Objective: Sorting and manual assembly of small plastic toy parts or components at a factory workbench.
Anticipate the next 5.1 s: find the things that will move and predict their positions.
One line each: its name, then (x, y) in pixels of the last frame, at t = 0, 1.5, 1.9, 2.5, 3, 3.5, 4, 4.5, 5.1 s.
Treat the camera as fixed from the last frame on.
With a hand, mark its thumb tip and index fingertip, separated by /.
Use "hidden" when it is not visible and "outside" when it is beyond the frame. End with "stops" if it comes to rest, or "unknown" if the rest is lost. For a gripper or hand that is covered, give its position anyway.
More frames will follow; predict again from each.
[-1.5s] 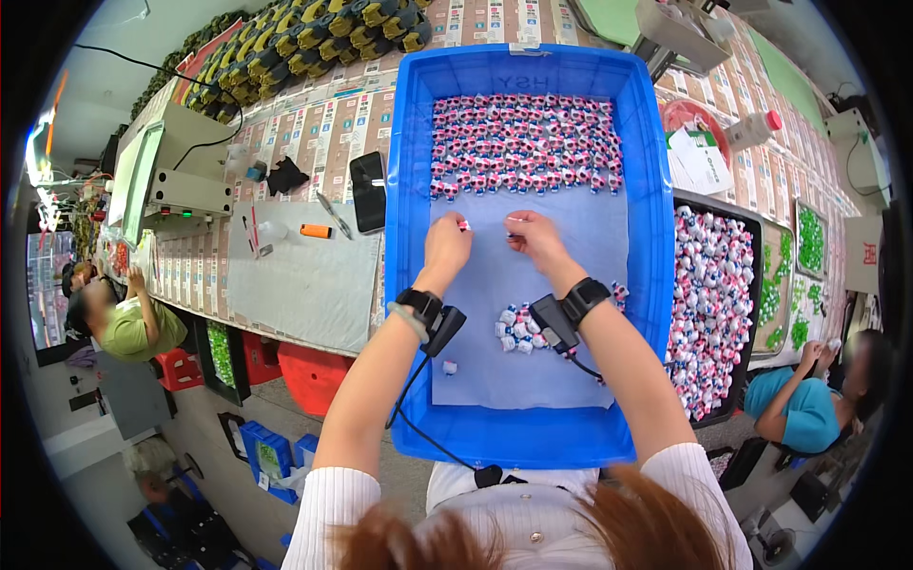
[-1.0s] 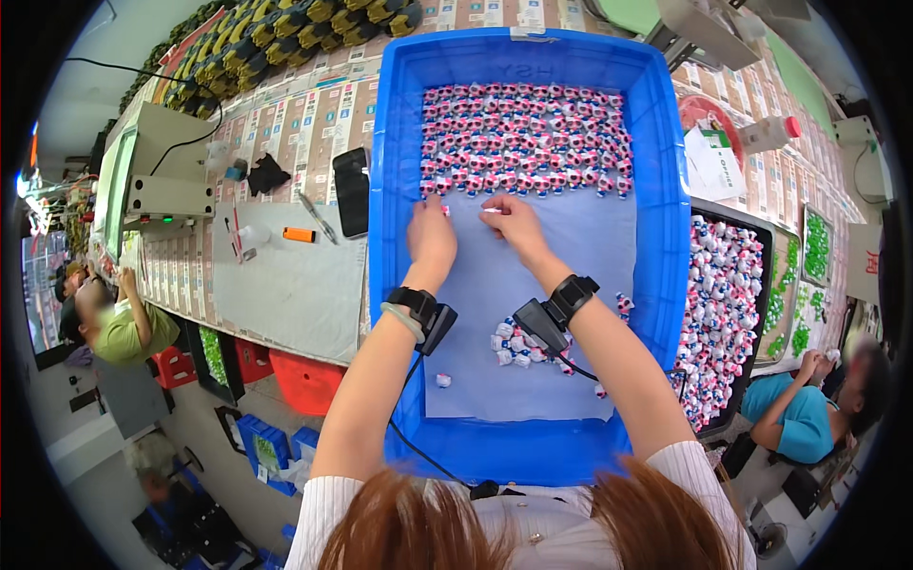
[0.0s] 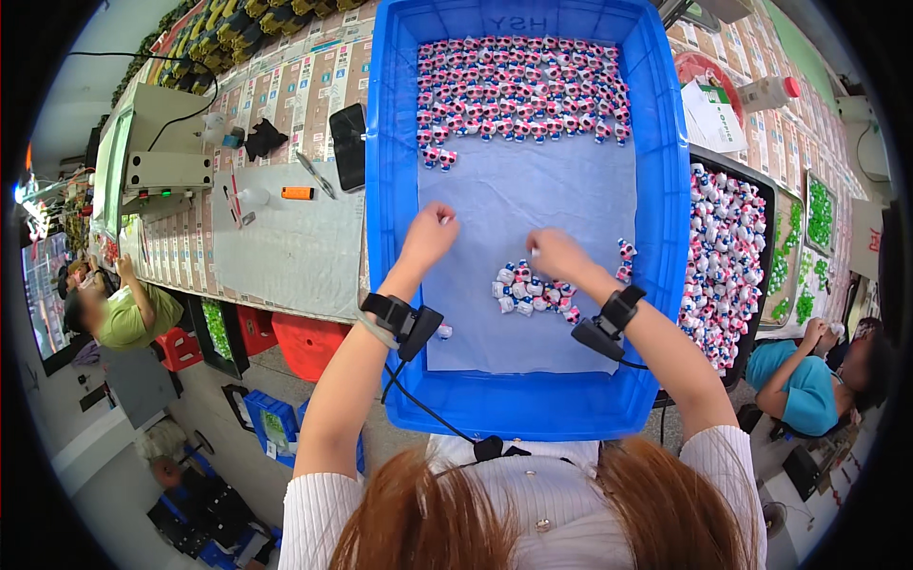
small white, pink and blue toy figure: hidden (518, 258) (520, 194) (502, 147) (492, 150) hidden hidden hidden hidden
small white, pink and blue toy figure: hidden hidden hidden hidden hidden (521, 171) (531, 155) (527, 153) hidden
small white, pink and blue toy figure: hidden hidden hidden hidden hidden (562, 184) (548, 153) (546, 149) hidden
small white, pink and blue toy figure: hidden hidden hidden hidden hidden hidden hidden (562, 278) (576, 150)
left hand: (457, 222)/(448, 215) (514, 263)/(508, 246) (515, 184)/(521, 182) (494, 150)/(494, 136) (495, 294)/(504, 282) (530, 182)/(524, 168) (523, 158)/(529, 134) (533, 288)/(534, 271) (561, 165)/(570, 141)
right hand: (535, 258)/(532, 245) (525, 268)/(521, 250) (531, 194)/(526, 190) (514, 161)/(509, 138) (554, 284)/(549, 267) (558, 194)/(556, 179) (557, 155)/(563, 138) (569, 278)/(564, 264) (574, 161)/(580, 144)

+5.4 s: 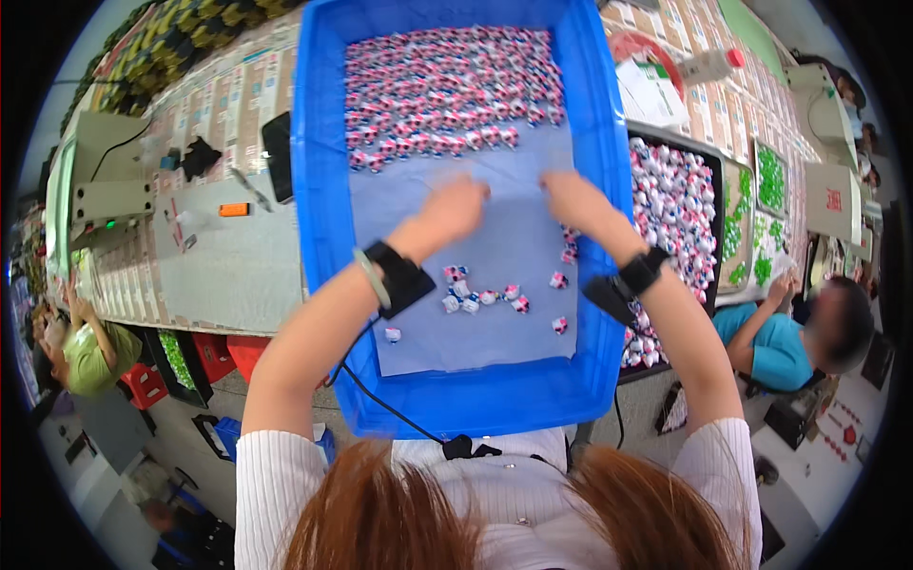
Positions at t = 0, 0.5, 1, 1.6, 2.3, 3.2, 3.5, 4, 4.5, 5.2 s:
left hand: (473, 215)/(483, 196) (512, 243)/(509, 238) (503, 213)/(501, 209) (506, 184)/(504, 185) (427, 190)/(446, 183) (539, 157)/(535, 133) (472, 169)/(466, 154) (437, 191)/(437, 185) (483, 193)/(483, 185) (410, 198)/(406, 189)
right hand: (552, 194)/(544, 187) (518, 193)/(509, 178) (492, 172)/(488, 157) (527, 160)/(529, 153) (527, 187)/(520, 167) (554, 158)/(556, 140) (578, 201)/(573, 184) (567, 265)/(567, 253) (568, 169)/(568, 165) (503, 181)/(497, 172)

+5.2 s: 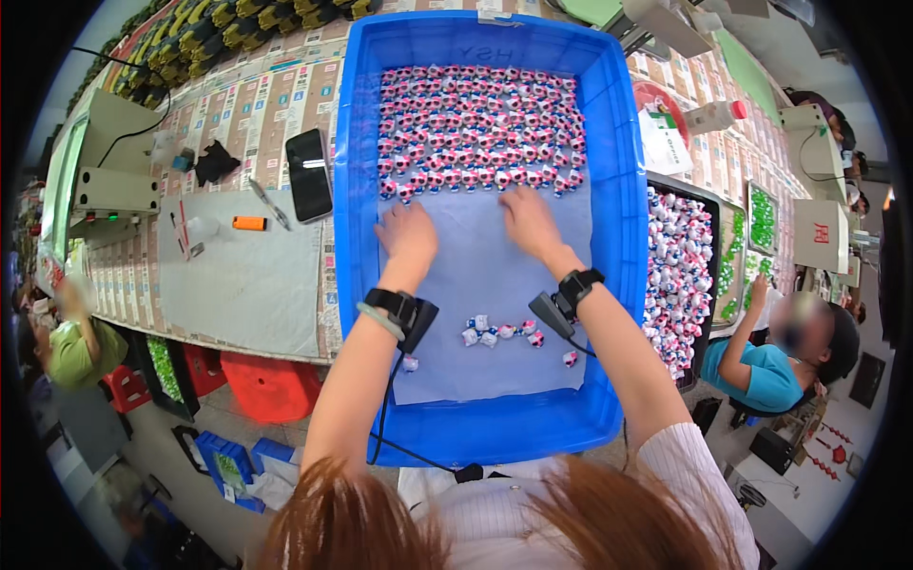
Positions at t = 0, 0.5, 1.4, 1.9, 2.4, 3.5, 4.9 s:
small white, pink and blue toy figure: hidden hidden (396, 252) (386, 229) (377, 208) stops
left hand: (418, 223)/(414, 215) (466, 340)/(458, 316) (404, 253)/(398, 245) (391, 205)/(384, 198) (489, 348)/(487, 325) (517, 338)/(524, 319) (538, 316)/(540, 309)
right hand: (510, 209)/(504, 201) (485, 325)/(474, 305) (406, 200)/(400, 195) (398, 207)/(398, 189) (502, 335)/(495, 312) (538, 333)/(541, 312) (550, 271)/(551, 265)

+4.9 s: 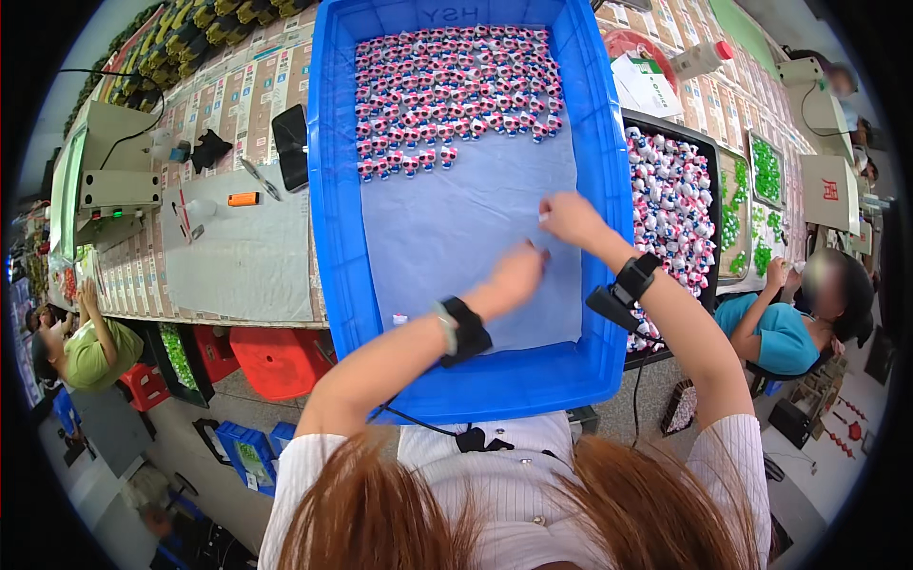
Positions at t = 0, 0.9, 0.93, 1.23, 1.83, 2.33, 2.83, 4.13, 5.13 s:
handful of white, pink and blue toy figures: hidden hidden hidden hidden (691, 232) (698, 238) (748, 255) (545, 232) hidden
left hand: (532, 268)/(535, 262) (702, 206)/(693, 197) (704, 202)/(694, 192) (690, 198)/(682, 174) (692, 197)/(667, 187) (687, 216)/(659, 195) (734, 226)/(714, 204) (516, 188)/(493, 178) (646, 204)/(621, 174)
right hand: (541, 221)/(543, 216) (716, 272)/(699, 271) (711, 274)/(691, 276) (694, 257)/(666, 257) (705, 254)/(667, 240) (697, 236)/(680, 218) (729, 245)/(720, 224) (559, 195)/(543, 202) (674, 272)/(650, 283)

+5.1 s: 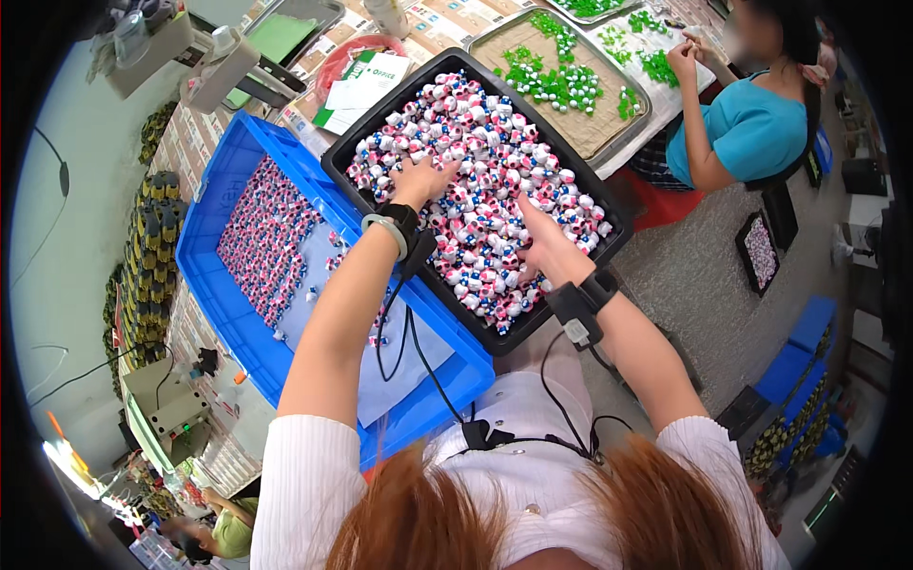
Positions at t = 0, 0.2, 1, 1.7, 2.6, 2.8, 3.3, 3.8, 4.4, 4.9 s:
handful of white, pink and blue toy figures: (478, 199) (473, 208) (476, 203) (490, 207) (335, 279) (347, 311) (368, 315) (354, 339) stops
left hand: (459, 165)/(430, 159) (457, 158)/(434, 159) (470, 150)/(455, 163) (485, 175)/(466, 174) (295, 268)/(295, 259) (319, 296)/(326, 294) (340, 305)/(342, 301) (289, 340)/(297, 328) (160, 461)/(163, 433) (360, 451)/(368, 438)
right hand: (526, 198)/(536, 219) (511, 197)/(524, 219) (521, 182)/(489, 196) (500, 182)/(476, 188) (317, 256)/(307, 266) (326, 292)/(324, 303) (338, 302)/(355, 295) (357, 362)/(352, 331) (313, 440)/(296, 408) (377, 506)/(352, 504)

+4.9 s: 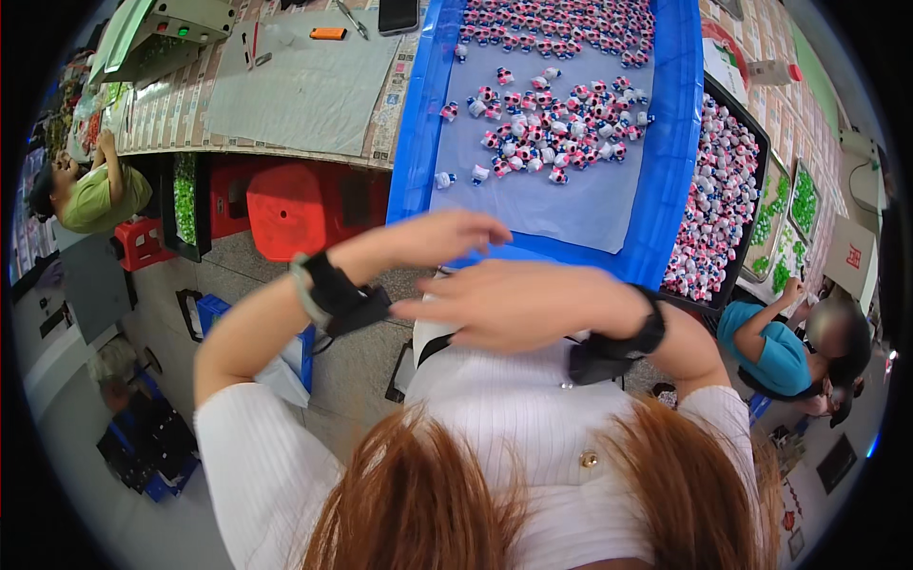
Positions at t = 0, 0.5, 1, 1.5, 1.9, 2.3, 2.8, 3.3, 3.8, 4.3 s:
pink binder clip: hidden (498, 297) (491, 293) (503, 295) (364, 274) (355, 275) (359, 283) (371, 351) (394, 344) (402, 355)
left hand: (484, 244)/(503, 239) (482, 307)/(500, 294) (490, 311)/(495, 295) (485, 301)/(494, 288) (363, 293)/(365, 280) (348, 289)/(346, 267) (345, 305)/(355, 318) (359, 367)/(361, 367) (376, 365)/(381, 364) (389, 348)/(403, 350)
right hand: (465, 330)/(410, 299) (535, 308)/(514, 283) (523, 302)/(511, 294) (528, 302)/(518, 300) (517, 279)/(496, 257) (351, 271)/(361, 271) (355, 274)/(360, 280) (395, 318)/(405, 316) (389, 332)/(391, 331) (411, 329)/(413, 324)

